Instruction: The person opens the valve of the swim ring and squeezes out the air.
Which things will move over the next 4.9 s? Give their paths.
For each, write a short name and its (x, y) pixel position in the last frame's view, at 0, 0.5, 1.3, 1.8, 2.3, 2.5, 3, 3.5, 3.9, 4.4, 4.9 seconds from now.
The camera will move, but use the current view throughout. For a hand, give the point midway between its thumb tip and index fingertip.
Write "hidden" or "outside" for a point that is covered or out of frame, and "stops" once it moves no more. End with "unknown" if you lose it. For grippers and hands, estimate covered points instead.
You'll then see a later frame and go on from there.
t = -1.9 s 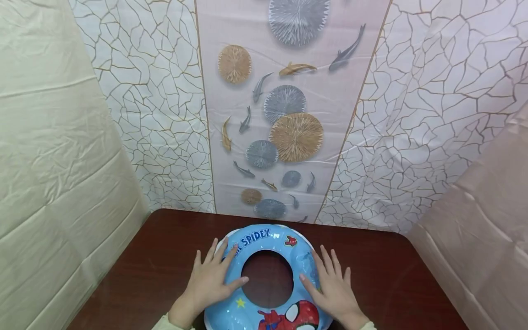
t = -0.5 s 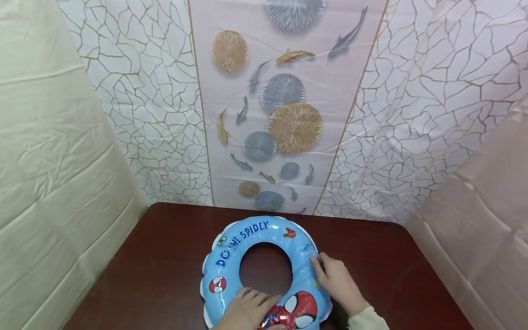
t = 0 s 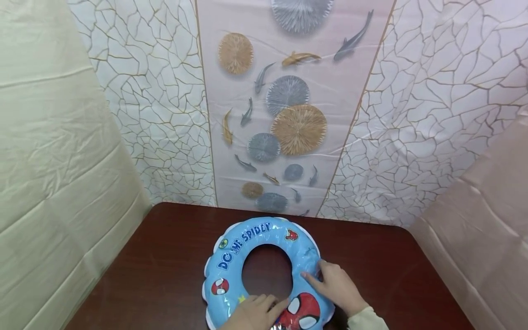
left hand: (292, 317) (304, 311) (307, 316) (308, 311) (303, 309) (301, 308) (300, 306) (299, 307) (302, 306) (310, 302) (309, 301)

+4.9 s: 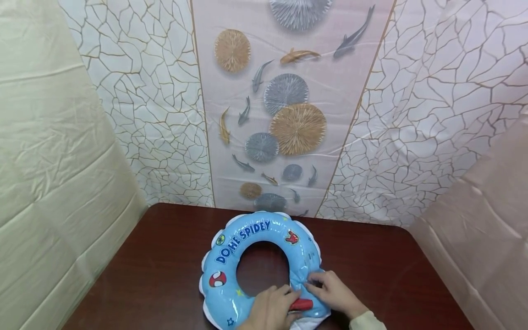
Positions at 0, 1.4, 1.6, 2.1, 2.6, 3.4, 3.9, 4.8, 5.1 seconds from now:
left hand: (308, 304) (301, 298) (300, 299) (300, 298) (300, 298) (299, 298) (299, 298) (290, 311) (288, 307)

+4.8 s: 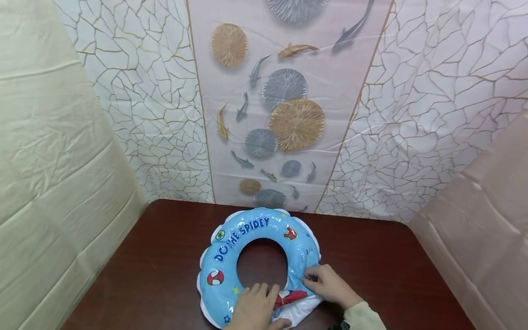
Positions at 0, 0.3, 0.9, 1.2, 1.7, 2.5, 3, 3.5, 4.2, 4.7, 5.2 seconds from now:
blue Spider-Man swim ring: (261, 268) (262, 267) (263, 267) (263, 267) (262, 268) (269, 266) stops
left hand: (289, 306) (288, 302) (288, 302) (288, 302) (273, 281) (261, 281) (264, 284) stops

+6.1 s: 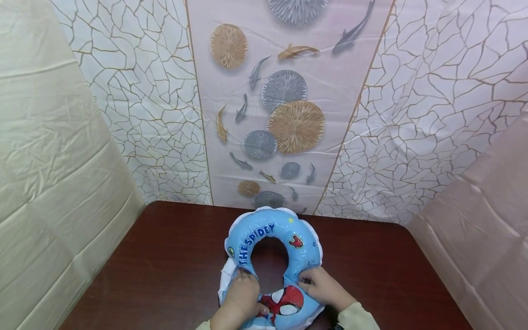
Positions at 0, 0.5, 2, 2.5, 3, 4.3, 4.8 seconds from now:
left hand: (265, 290) (264, 289) (263, 271) stops

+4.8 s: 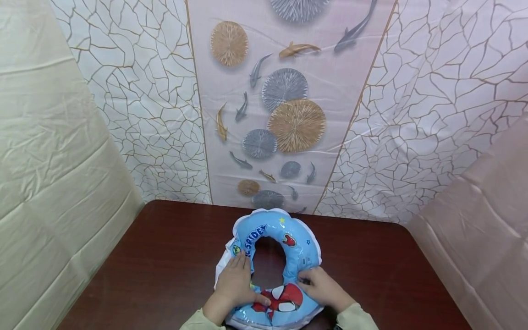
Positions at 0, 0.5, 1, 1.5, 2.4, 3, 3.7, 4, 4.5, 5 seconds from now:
blue Spider-Man swim ring: (269, 268) (269, 268) (269, 269) (271, 270) (269, 271) (266, 276) stops
right hand: (303, 285) (305, 285) (304, 285) (304, 285) (302, 275) (300, 273) (297, 275) stops

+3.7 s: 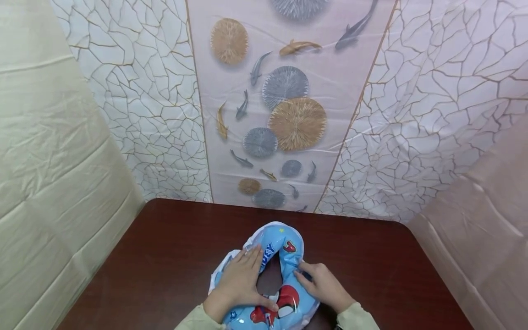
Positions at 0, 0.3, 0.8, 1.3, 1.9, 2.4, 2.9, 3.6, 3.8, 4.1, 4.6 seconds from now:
left hand: (275, 274) (276, 274) (276, 275) (276, 275) (277, 275) (277, 276) (260, 272) (266, 278) (268, 279) (270, 281) (268, 283)
right hand: (298, 273) (298, 274) (296, 274) (295, 273) (295, 274) (296, 275) (297, 275) (291, 278) (291, 279) stops

